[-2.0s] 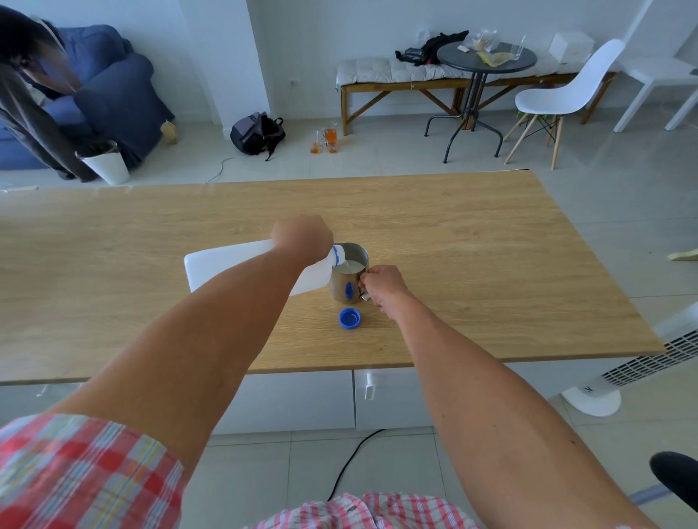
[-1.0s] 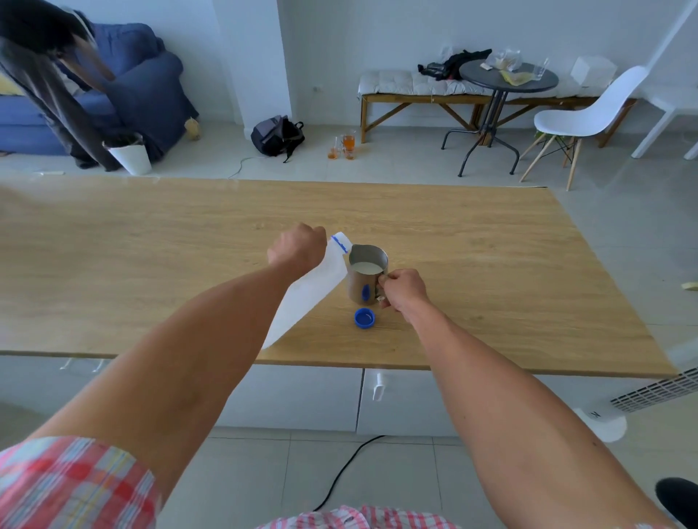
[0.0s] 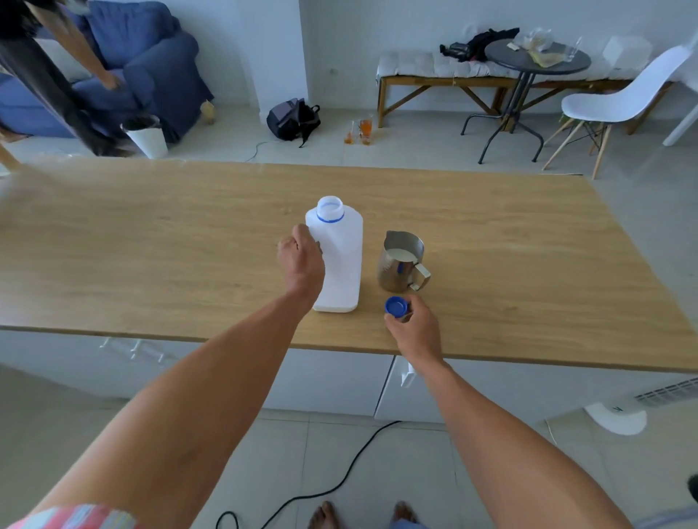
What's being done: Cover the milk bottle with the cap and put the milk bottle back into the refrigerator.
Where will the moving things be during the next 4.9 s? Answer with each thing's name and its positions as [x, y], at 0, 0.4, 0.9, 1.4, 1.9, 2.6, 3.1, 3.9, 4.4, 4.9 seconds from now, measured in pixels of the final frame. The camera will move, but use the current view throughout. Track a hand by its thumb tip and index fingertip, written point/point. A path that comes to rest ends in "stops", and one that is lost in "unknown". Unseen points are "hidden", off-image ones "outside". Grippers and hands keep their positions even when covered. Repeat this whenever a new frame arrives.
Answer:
white plastic milk bottle: [336, 260] [334, 261] [331, 264] [334, 263] [335, 263] [333, 265] [331, 272] [329, 263] [289, 287] [94, 461]
blue bottle cap: [397, 308] [374, 223] [332, 201] [324, 203] [328, 204] [319, 201] [327, 217] [318, 201] [256, 233] outside
left hand: [303, 236]/[310, 252] [302, 237]/[304, 254] [304, 235]/[305, 253] [306, 237]/[304, 253] [303, 238]/[307, 254] [298, 237]/[298, 252] [298, 250]/[296, 264] [290, 240]/[290, 256] [241, 269]/[261, 298] outside/[35, 528]
right hand: [386, 317]/[393, 310] [367, 242]/[372, 227] [344, 217]/[330, 196] [321, 217]/[339, 206] [316, 215]/[329, 210] [308, 204]/[331, 203] [365, 231]/[362, 242] [356, 261]/[336, 275] [307, 283]/[294, 301] [126, 410]/[132, 441]

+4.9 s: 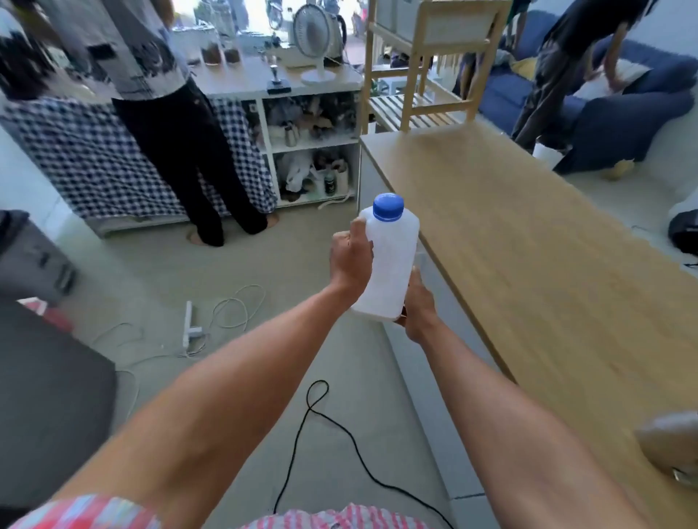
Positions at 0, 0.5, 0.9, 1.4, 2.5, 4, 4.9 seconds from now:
white plastic milk bottle: [386, 264] [143, 253] outside outside outside outside outside
blue bottle cap: [388, 205] [127, 191] outside outside outside outside outside
gray lower refrigerator door: [49, 404] [49, 404] [49, 404] [49, 404] outside outside outside
left hand: [364, 219]/[370, 255] [98, 215]/[109, 251] outside outside outside outside outside
right hand: [407, 264]/[388, 280] [202, 249]/[192, 272] [37, 276]/[38, 308] outside outside outside outside

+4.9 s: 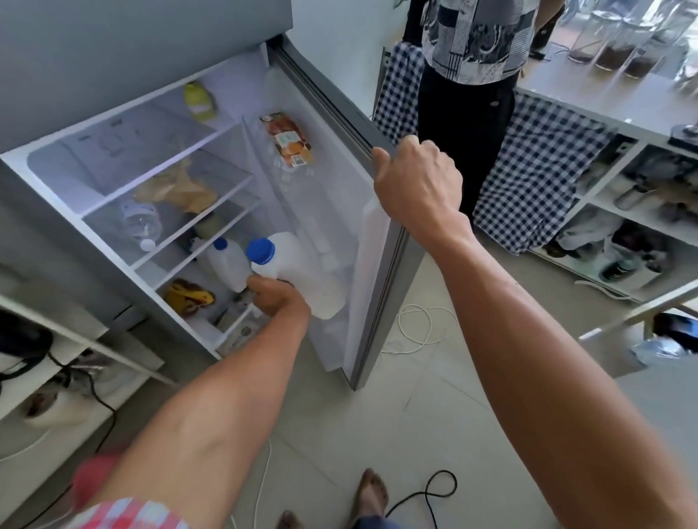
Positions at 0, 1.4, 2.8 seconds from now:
white plastic milk bottle: [298, 276] [313, 291] hidden
blue bottle cap: [261, 251] [314, 246] hidden
gray lower refrigerator door: [365, 235] [329, 267] [247, 237]
left hand: [256, 278]/[271, 274] [260, 232]/[277, 227] [112, 199]/[61, 170]
right hand: [381, 143]/[406, 152] [354, 154]/[377, 164] [170, 181]/[149, 145]

